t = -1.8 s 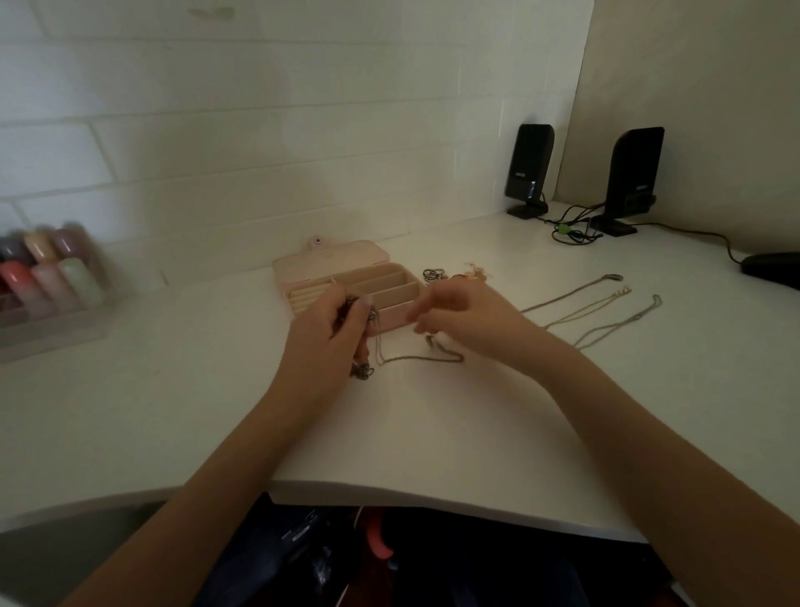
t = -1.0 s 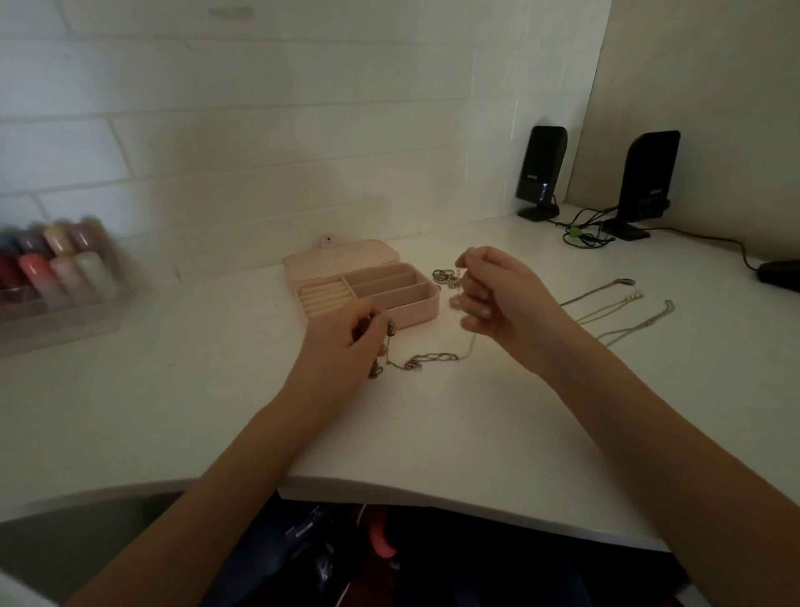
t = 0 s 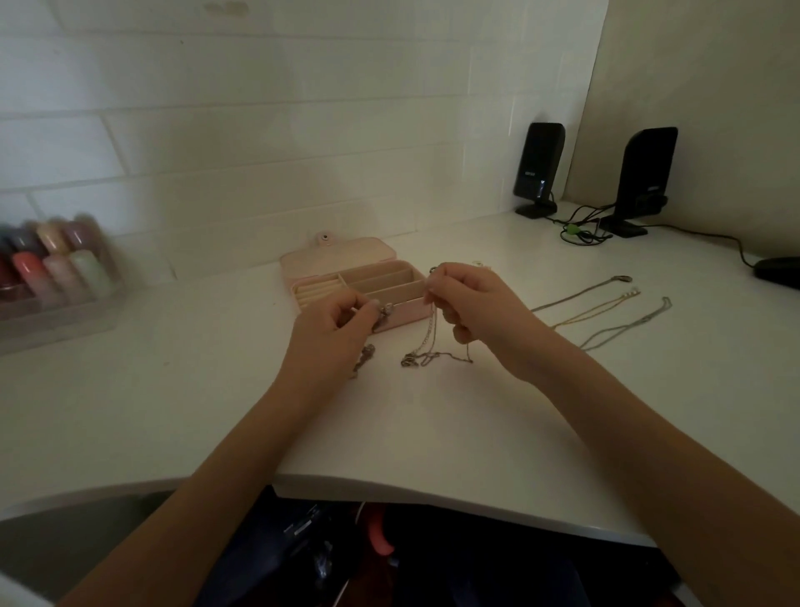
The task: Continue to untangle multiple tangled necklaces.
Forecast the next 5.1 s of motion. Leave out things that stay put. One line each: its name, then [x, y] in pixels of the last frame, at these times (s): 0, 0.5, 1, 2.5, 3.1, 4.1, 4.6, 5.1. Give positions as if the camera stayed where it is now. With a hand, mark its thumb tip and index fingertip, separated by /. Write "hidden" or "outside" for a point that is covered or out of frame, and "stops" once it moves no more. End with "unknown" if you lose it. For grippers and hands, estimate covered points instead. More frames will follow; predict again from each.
tangled bunch of necklaces: [390, 338] [365, 336] [378, 347] [381, 348] [373, 355] [367, 355] [386, 349] [379, 345]
left hand: [372, 294]/[378, 318] [348, 271]/[359, 289] [393, 296]/[383, 305] [370, 283]/[358, 307] [381, 299]/[366, 304] [350, 282]/[361, 291] [388, 296]/[389, 306] [386, 302]/[375, 309]
right hand: [428, 282]/[430, 305] [414, 313]/[427, 332] [387, 311]/[384, 308] [389, 322]/[386, 325] [439, 256]/[430, 275] [417, 275]/[414, 288] [392, 304]/[395, 305] [400, 289]/[402, 291]

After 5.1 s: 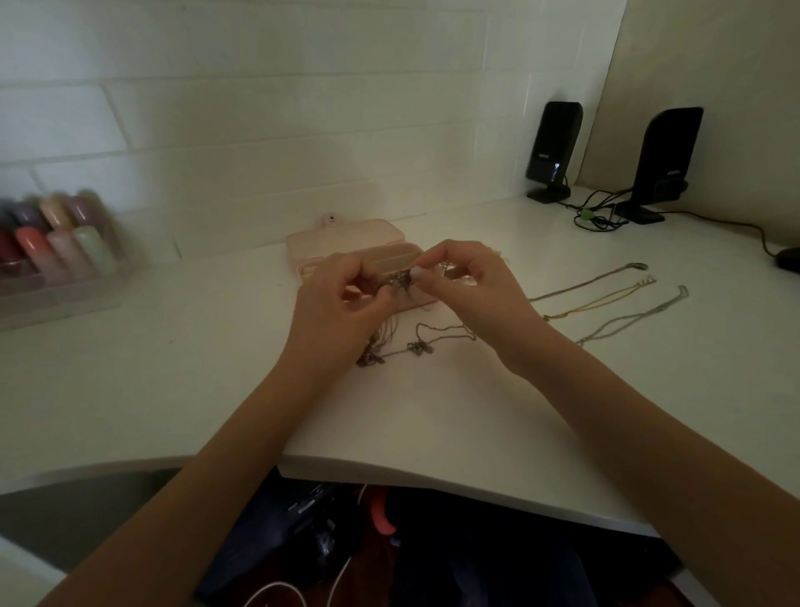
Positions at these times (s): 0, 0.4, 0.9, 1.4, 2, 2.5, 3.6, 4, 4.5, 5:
tangled bunch of necklaces: [386, 328] [379, 321] [378, 336] [375, 326] [377, 341] [380, 317] [349, 314] [363, 341] [377, 344] [424, 334]
left hand: [394, 285]/[383, 291] [362, 273]/[359, 263] [391, 276]/[392, 287] [377, 261]/[393, 273] [390, 272]/[384, 284] [362, 261]/[362, 296] [256, 240]/[279, 261] [277, 241]/[296, 264] [308, 258]/[315, 268] [402, 317]/[409, 313]
right hand: [409, 271]/[412, 273] [402, 290]/[411, 283] [440, 257]/[445, 248] [406, 286]/[399, 285] [420, 263]/[428, 269] [486, 222]/[492, 215] [554, 225]/[564, 217] [492, 266]/[483, 270] [440, 332]/[439, 344] [417, 283]/[419, 295]

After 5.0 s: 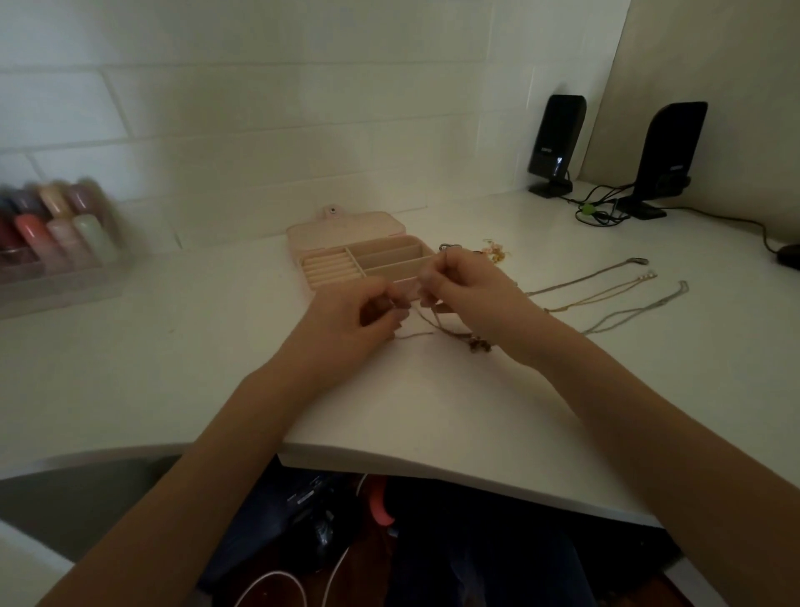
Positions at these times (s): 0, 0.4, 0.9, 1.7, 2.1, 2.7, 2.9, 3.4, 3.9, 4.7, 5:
tangled bunch of necklaces: [425, 325] [424, 325] [429, 325] [432, 332] [418, 334] [406, 324] [400, 322] [382, 322] [394, 335] [427, 332] [391, 313]
left hand: [403, 309]/[410, 305] [386, 287]/[394, 285] [381, 269]/[394, 285] [391, 271]/[396, 290] [381, 267]/[386, 288] [371, 271]/[369, 273] [346, 242]/[362, 264] [338, 220]/[372, 209] [340, 243]/[337, 219] [394, 320]/[405, 312] [344, 272]/[359, 268]
right hand: [418, 275]/[420, 287] [444, 247]/[447, 253] [423, 262]/[415, 286] [455, 236]/[445, 262] [457, 230]/[449, 257] [473, 211]/[460, 238] [463, 214]/[452, 244] [424, 260]/[415, 272] [481, 210]/[483, 245] [520, 171]/[496, 177] [551, 163]/[531, 166]

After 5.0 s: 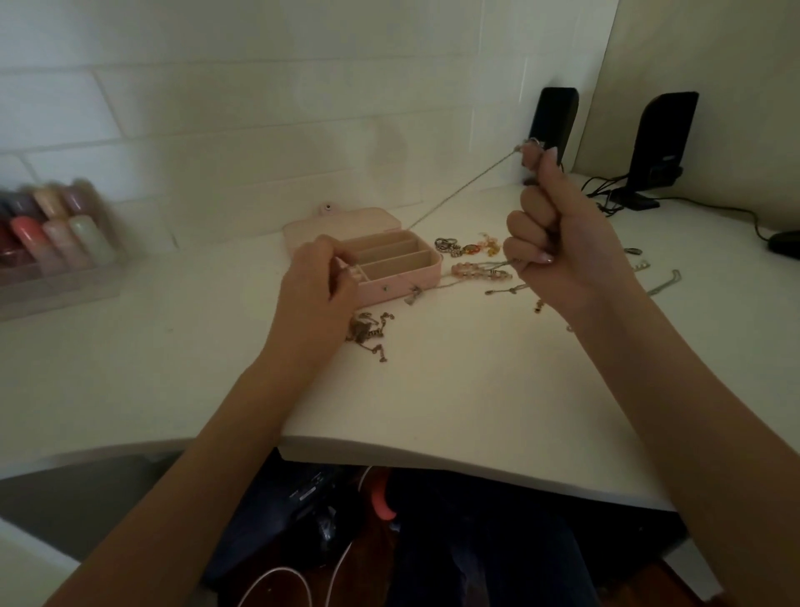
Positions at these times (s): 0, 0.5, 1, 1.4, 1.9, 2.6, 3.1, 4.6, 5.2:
tangled bunch of necklaces: [388, 307] [370, 312] [352, 319] [370, 317] [358, 312] [358, 308] [366, 310] [394, 325] [406, 329]
left hand: [340, 267]/[355, 263] [318, 229]/[345, 254] [341, 227]/[374, 253] [332, 247]/[352, 257] [324, 258]/[337, 265] [306, 256]/[313, 245] [312, 272]/[326, 266] [367, 268]/[369, 258] [411, 290]/[406, 286]
right hand: [542, 154]/[522, 158] [497, 206]/[510, 230] [384, 325]/[392, 301] [431, 239]/[428, 253] [522, 198]/[526, 200] [522, 216]/[505, 212] [546, 222]/[541, 222] [402, 282]/[398, 274] [418, 249]/[414, 254]

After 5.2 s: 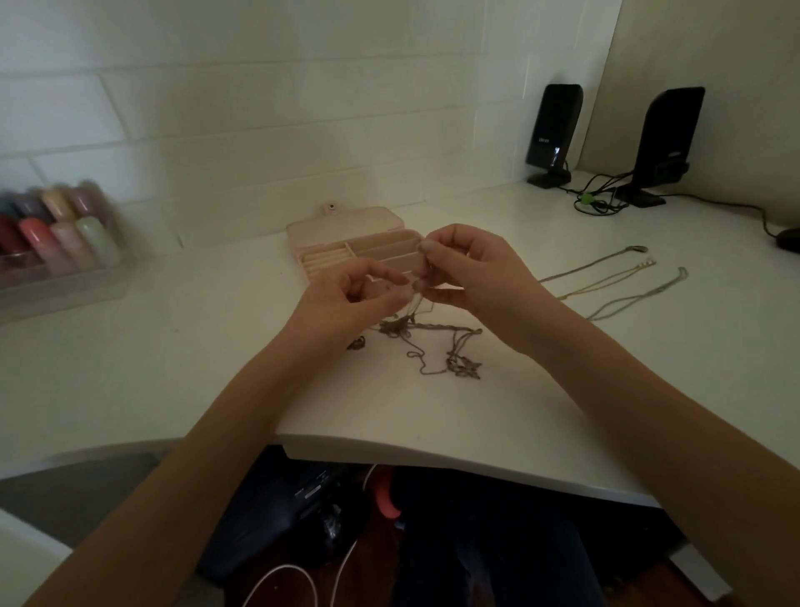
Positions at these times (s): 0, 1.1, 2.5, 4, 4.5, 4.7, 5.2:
left hand: [414, 288]/[410, 285] [412, 280]/[404, 299] [392, 278]/[402, 287] [380, 263]/[398, 279] [409, 286]/[401, 284] [405, 288]/[394, 288] [398, 281]/[389, 289]
right hand: [421, 248]/[418, 253] [411, 260]/[411, 272] [406, 280]/[416, 288] [397, 293]/[397, 286] [401, 273]/[413, 290] [399, 277]/[401, 291] [406, 269]/[400, 288]

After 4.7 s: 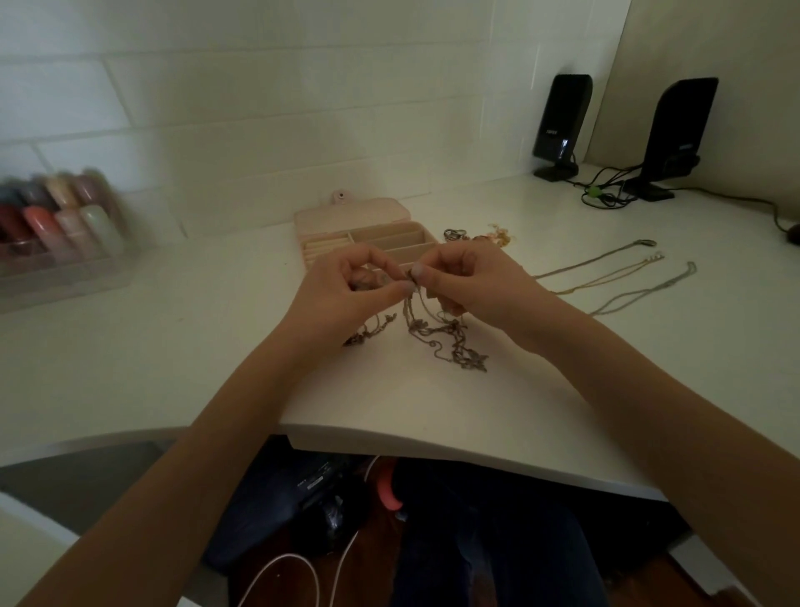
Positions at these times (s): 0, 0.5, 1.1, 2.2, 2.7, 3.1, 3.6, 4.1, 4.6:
tangled bunch of necklaces: [419, 324] [413, 323] [410, 324] [424, 324] [420, 321] [416, 325] [408, 327] [397, 329] [399, 326]
left hand: [411, 279]/[401, 280] [406, 272]/[396, 280] [386, 264]/[389, 273] [402, 300]/[399, 307] [412, 274]/[404, 272] [416, 274]/[403, 263] [412, 278]/[414, 277] [404, 265]/[380, 266] [403, 277]/[398, 271]
right hand: [406, 268]/[407, 282] [413, 260]/[407, 279] [405, 274]/[407, 275] [426, 257]/[419, 274] [440, 242]/[429, 247] [414, 276]/[409, 244] [421, 254]/[421, 222] [398, 278]/[401, 276] [400, 287]/[409, 276]

